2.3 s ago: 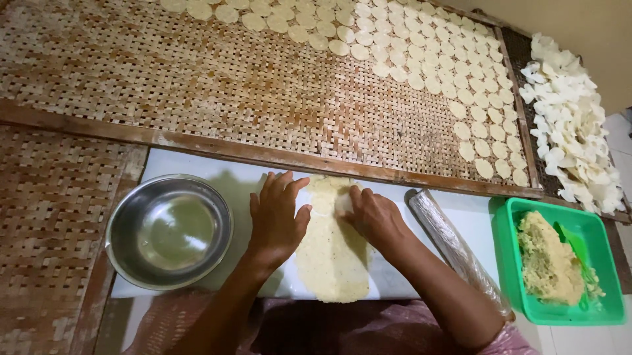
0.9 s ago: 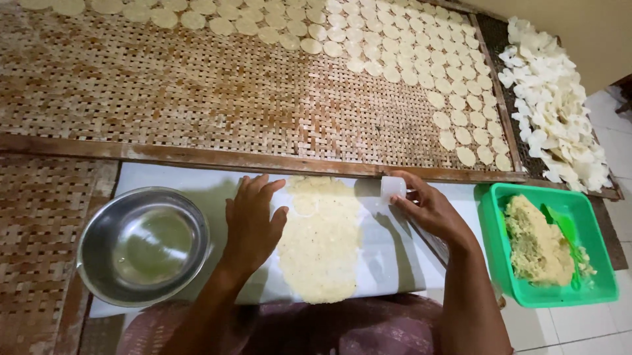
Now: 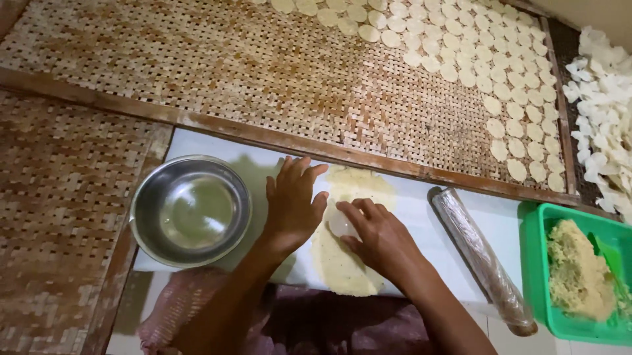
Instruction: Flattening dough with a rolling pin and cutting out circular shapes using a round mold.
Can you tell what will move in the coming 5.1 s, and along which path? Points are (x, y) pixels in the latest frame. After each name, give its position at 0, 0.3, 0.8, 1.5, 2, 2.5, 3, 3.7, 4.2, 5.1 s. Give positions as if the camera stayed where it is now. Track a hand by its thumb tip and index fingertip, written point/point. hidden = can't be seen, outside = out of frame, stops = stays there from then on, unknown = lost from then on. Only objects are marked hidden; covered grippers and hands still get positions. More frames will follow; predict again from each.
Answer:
small translucent white round mold: (342, 223) (331, 222) (331, 222) (333, 220) (332, 223) (335, 218) (332, 219) (332, 218) (376, 200) (360, 224)
right hand: (346, 241)/(340, 205) (339, 238)/(329, 204) (333, 236)/(333, 202) (331, 235)/(331, 202) (332, 241)/(327, 193) (340, 234)/(328, 219) (334, 230)/(331, 200) (332, 230)/(332, 203) (380, 211)/(377, 188) (363, 239)/(358, 208)

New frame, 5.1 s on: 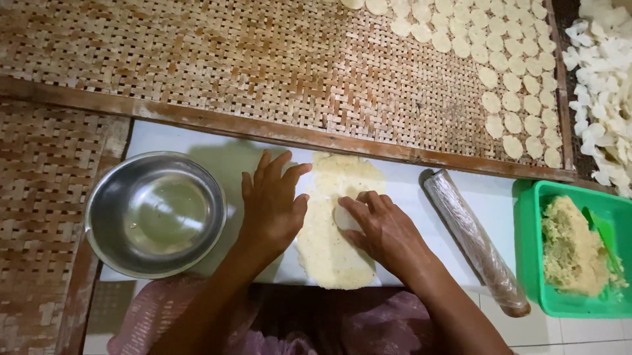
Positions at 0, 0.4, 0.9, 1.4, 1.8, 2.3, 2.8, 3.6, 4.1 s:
right hand: (351, 233)/(345, 200) (354, 235)/(344, 201) (350, 234)/(344, 199) (347, 234)/(341, 201) (334, 229)/(353, 195) (360, 230)/(335, 211) (345, 234)/(346, 197) (338, 225)/(356, 197) (354, 238)/(332, 206)

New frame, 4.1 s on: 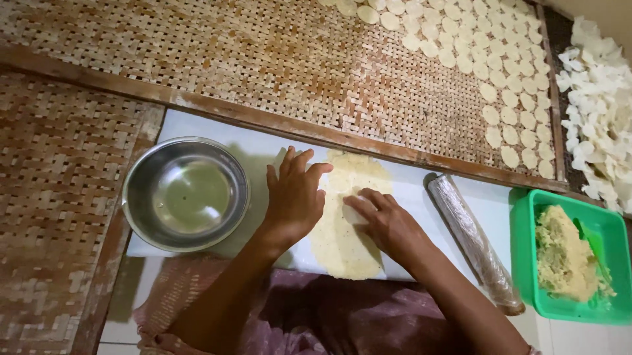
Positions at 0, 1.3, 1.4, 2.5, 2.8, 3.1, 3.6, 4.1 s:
small translucent white round mold: (354, 211) (324, 239) (326, 235) stops
right hand: (364, 229)/(345, 197) (320, 258)/(313, 215) (344, 250)/(308, 227) (346, 237)/(330, 240) (331, 256)/(328, 228) (316, 246)/(331, 214) (327, 255)/(327, 225) (324, 256)/(316, 222)

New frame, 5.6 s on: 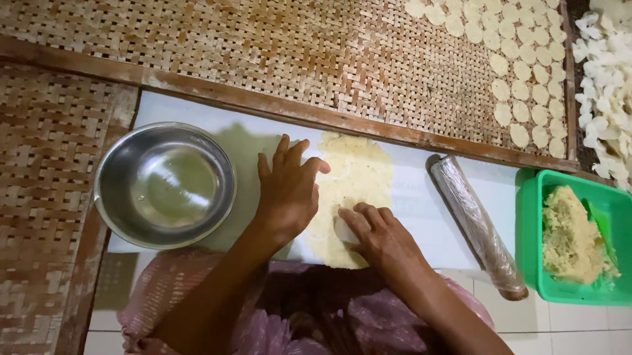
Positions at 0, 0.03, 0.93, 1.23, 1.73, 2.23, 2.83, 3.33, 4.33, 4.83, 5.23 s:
small translucent white round mold: (347, 228) (346, 228) (346, 229) (345, 224) (345, 224) (343, 224) (343, 225) (345, 227) (404, 215) (378, 217) (376, 215)
right hand: (352, 247)/(345, 210) (352, 248)/(345, 210) (355, 252)/(342, 215) (350, 249)/(339, 212) (342, 247)/(343, 209) (337, 246)/(352, 207) (335, 246)/(351, 212) (350, 248)/(345, 241) (403, 234)/(400, 196) (382, 233)/(374, 200) (382, 236)/(372, 200)

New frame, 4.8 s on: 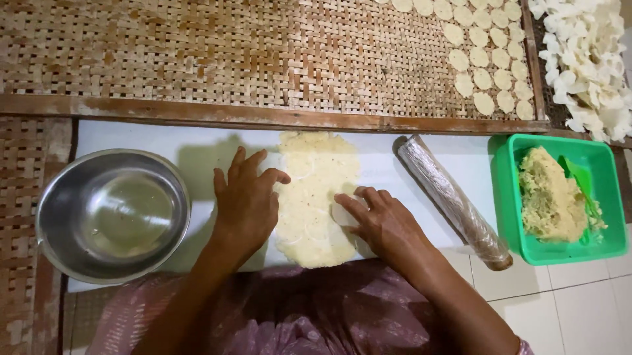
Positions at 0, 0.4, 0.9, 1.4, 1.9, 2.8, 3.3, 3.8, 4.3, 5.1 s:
small translucent white round mold: (347, 212) (344, 211) (343, 211) (342, 210) (341, 207) (345, 209) (415, 165) (394, 158) (359, 176) (345, 184)
left hand: (271, 198)/(283, 184) (271, 196)/(285, 183) (269, 198)/(284, 185) (269, 197)/(284, 185) (270, 198)/(283, 185) (271, 202)/(286, 188) (270, 200)/(286, 186) (267, 203)/(278, 184) (264, 211)/(272, 189) (264, 212)/(272, 193)
right hand: (352, 228)/(340, 196) (353, 230)/(338, 195) (349, 233)/(339, 194) (343, 230)/(346, 194) (338, 224)/(347, 189) (339, 224)/(350, 194) (413, 186)/(417, 143) (392, 180)/(392, 141) (361, 193)/(351, 162) (354, 198)/(338, 169)

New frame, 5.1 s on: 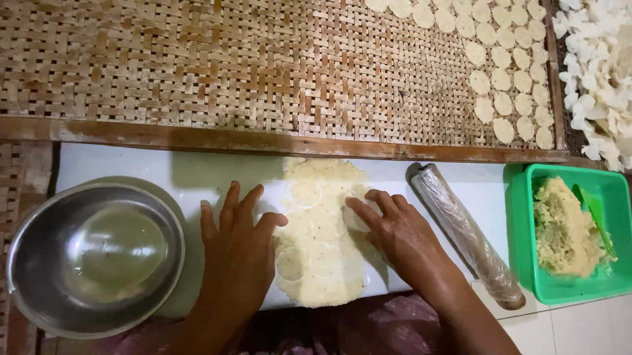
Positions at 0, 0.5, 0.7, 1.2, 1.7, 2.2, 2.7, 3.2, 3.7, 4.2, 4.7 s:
small translucent white round mold: (357, 216) (356, 215) (357, 216) (356, 214) (354, 208) (351, 203) (410, 217) (417, 213) (416, 216) stops
left hand: (268, 249)/(278, 228) (266, 247)/(279, 226) (265, 247)/(280, 228) (266, 247)/(279, 226) (265, 232)/(282, 220) (264, 226)/(279, 216) (261, 226)/(279, 206) (262, 223)/(276, 206) (254, 222)/(273, 202) (253, 220)/(274, 202) (258, 221)/(276, 205)
right hand: (367, 232)/(350, 199) (358, 238)/(359, 195) (362, 238)/(350, 197) (356, 235)/(356, 191) (352, 227)/(359, 193) (347, 216)/(365, 188) (416, 235)/(408, 197) (444, 225)/(413, 188) (362, 177)/(360, 175) (327, 174)/(323, 167) (321, 178)/(309, 163)

